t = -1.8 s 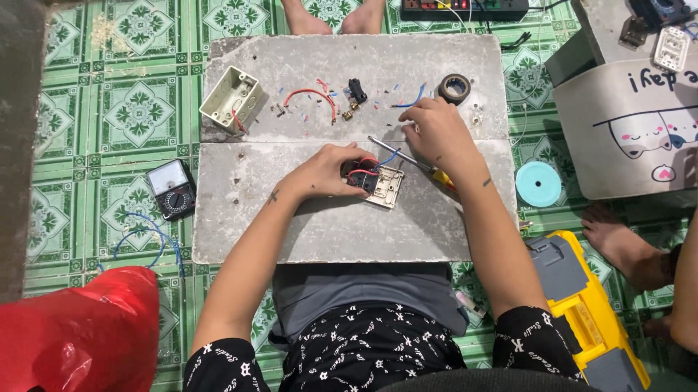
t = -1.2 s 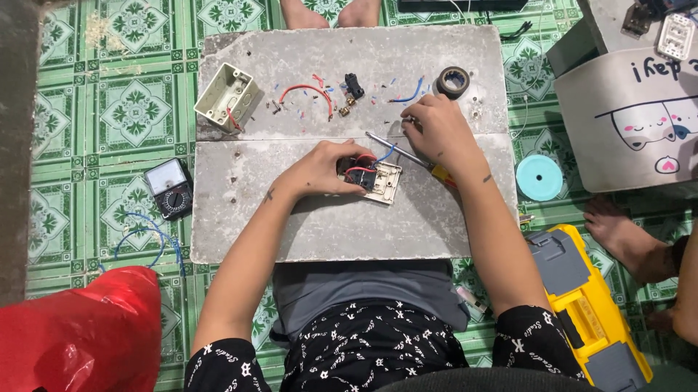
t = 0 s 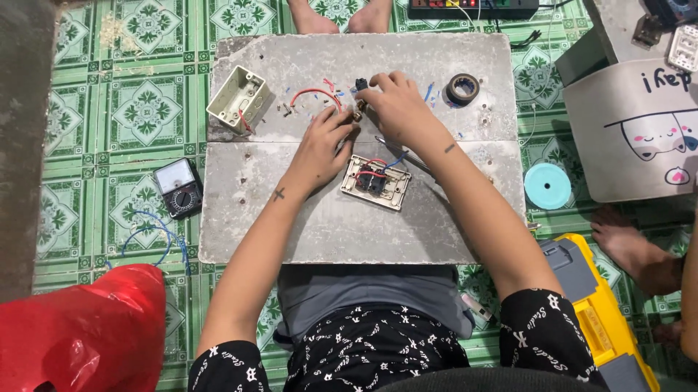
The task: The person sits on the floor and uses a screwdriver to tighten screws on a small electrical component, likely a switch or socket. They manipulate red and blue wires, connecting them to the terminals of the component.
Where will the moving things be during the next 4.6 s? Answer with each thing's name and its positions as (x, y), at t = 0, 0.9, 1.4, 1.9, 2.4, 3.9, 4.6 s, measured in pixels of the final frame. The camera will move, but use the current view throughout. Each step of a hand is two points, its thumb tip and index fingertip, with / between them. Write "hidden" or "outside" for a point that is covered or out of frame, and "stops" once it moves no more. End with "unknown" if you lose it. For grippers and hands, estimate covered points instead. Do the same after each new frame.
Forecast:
left hand: (349, 144)/(356, 130) (291, 121)/(289, 113) (284, 123)/(283, 115) (318, 131)/(322, 125) (315, 130)/(327, 129) (320, 122)/(328, 118) (335, 125)/(340, 124)
right hand: (379, 110)/(364, 99) (420, 115)/(411, 102) (431, 120)/(425, 109) (425, 126)/(419, 114) (428, 126)/(422, 114) (478, 103)/(466, 95) (423, 130)/(422, 124)

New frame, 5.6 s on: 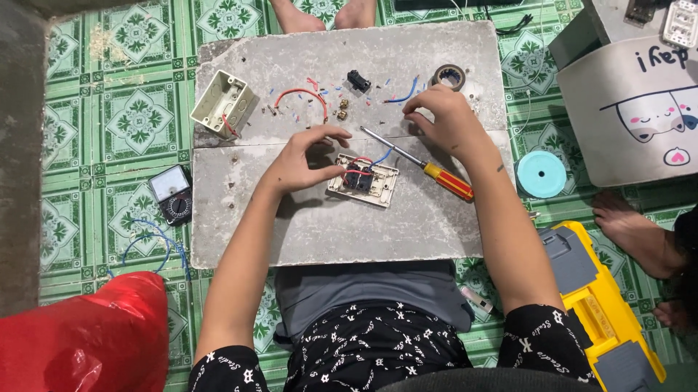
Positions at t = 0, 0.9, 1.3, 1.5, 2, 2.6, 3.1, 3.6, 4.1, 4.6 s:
left hand: (348, 172)/(352, 136) (359, 200)/(376, 142) (355, 193)/(368, 136) (355, 189)/(366, 133) (358, 186)/(366, 130) (354, 182)/(366, 133) (353, 181)/(365, 135) (353, 182)/(362, 142) (352, 181)/(356, 150) (353, 182)/(357, 151)
right hand: (410, 116)/(406, 112) (408, 115)/(405, 111) (406, 116)/(401, 115) (398, 129)/(392, 126) (375, 159)/(370, 155) (372, 161)/(367, 155) (369, 159)/(365, 156) (368, 161)/(363, 158) (421, 155)/(416, 142) (435, 188)/(433, 166)

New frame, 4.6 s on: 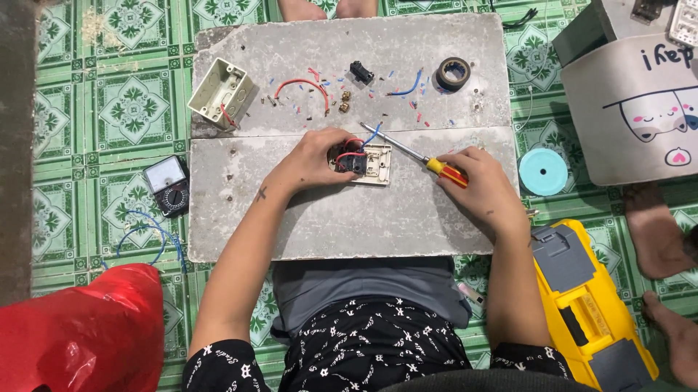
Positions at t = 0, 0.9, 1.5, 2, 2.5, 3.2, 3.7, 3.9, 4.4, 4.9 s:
white switch plate with black modules and wires: (360, 163) (358, 164) (358, 164) (358, 164) (359, 161) (365, 145) stops
red and yellow screwdriver: (423, 160) (411, 132) (384, 125) (369, 118) (377, 107) (387, 94) (386, 92) stops
left hand: (355, 177)/(361, 145) (354, 177)/(360, 146) (354, 174)/(362, 146) (355, 177)/(361, 147) (354, 172)/(360, 141) (359, 157)/(366, 130) stops
right hand: (439, 185)/(437, 162) (403, 132)/(423, 114) (371, 132)/(385, 88) (384, 85)/(357, 49) (381, 70)/(358, 55) (379, 71)/(364, 41) (388, 77)/(367, 2) (381, 82)/(368, 18) (380, 78)/(364, 19) (371, 82)/(356, 12)

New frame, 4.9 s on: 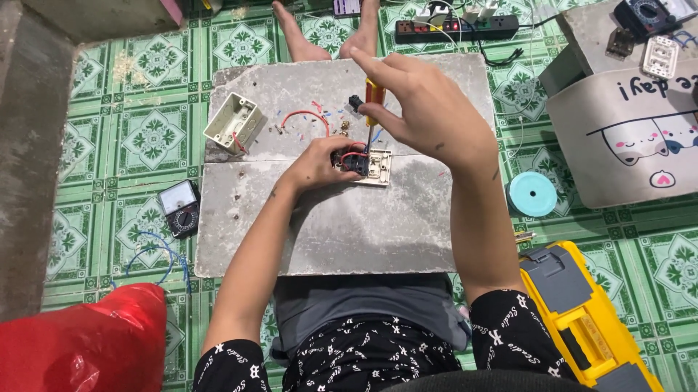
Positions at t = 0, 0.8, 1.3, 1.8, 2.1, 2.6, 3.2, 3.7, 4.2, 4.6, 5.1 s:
red and yellow screwdriver: (372, 115) (373, 120) (375, 119) (376, 120) (377, 119) (380, 120) (376, 120) (412, 88) (430, 108) (422, 125) (421, 125)
left hand: (360, 176)/(365, 148) (360, 177)/(364, 146) (357, 178)/(364, 146) (362, 176)/(365, 147) (358, 176)/(363, 147) (359, 177)/(364, 147) (357, 178)/(363, 147) (355, 178)/(364, 148) (354, 183)/(364, 148) (354, 182)/(375, 139) (344, 168)/(366, 130)
right hand: (362, 107)/(347, 50) (368, 109)/(350, 64) (373, 108)/(352, 65) (370, 114)/(347, 75) (377, 104)/(356, 63) (376, 107)/(352, 70) (377, 111)/(355, 46) (430, 72)/(421, 38) (447, 122)/(459, 117) (439, 149)/(442, 134) (395, 122)/(395, 118)

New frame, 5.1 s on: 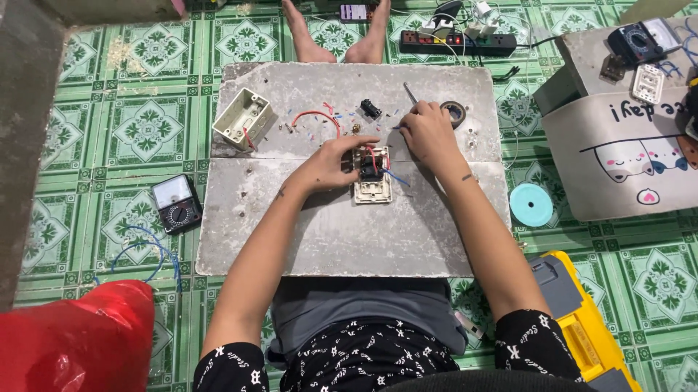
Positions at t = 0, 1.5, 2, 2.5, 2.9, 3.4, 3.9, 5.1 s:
left hand: (358, 171)/(382, 135) (364, 172)/(367, 170) (356, 161)/(363, 157) (356, 152)/(363, 146) stops
right hand: (404, 130)/(404, 126) (378, 148)/(371, 154) (369, 142)/(370, 143) (371, 141)/(374, 145) stops

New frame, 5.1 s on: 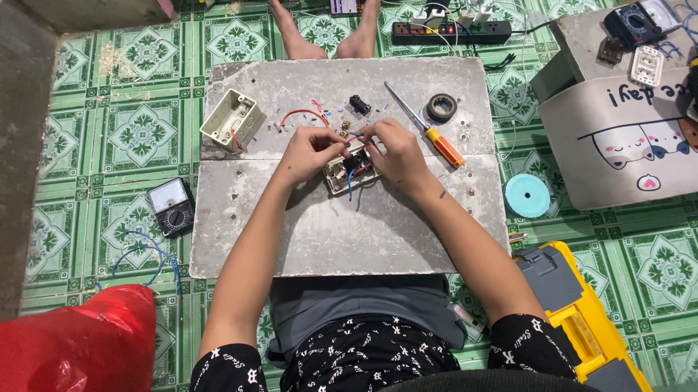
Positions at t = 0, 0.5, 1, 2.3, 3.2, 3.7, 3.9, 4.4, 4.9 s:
left hand: (344, 146)/(351, 143) (346, 144)/(354, 142) (345, 144)/(352, 142) (347, 140)/(350, 140) (348, 140)/(352, 139) (348, 142)/(354, 138) (350, 139)/(353, 136) (349, 143)/(352, 143) (351, 142)/(355, 130)
right hand: (364, 139)/(366, 143) (366, 138)/(367, 143) (366, 137)/(368, 142) (370, 135)/(370, 139) (371, 135)/(372, 139) (371, 136)/(372, 140) (370, 135)/(372, 141) (364, 133)/(378, 145) (368, 130)/(382, 145)

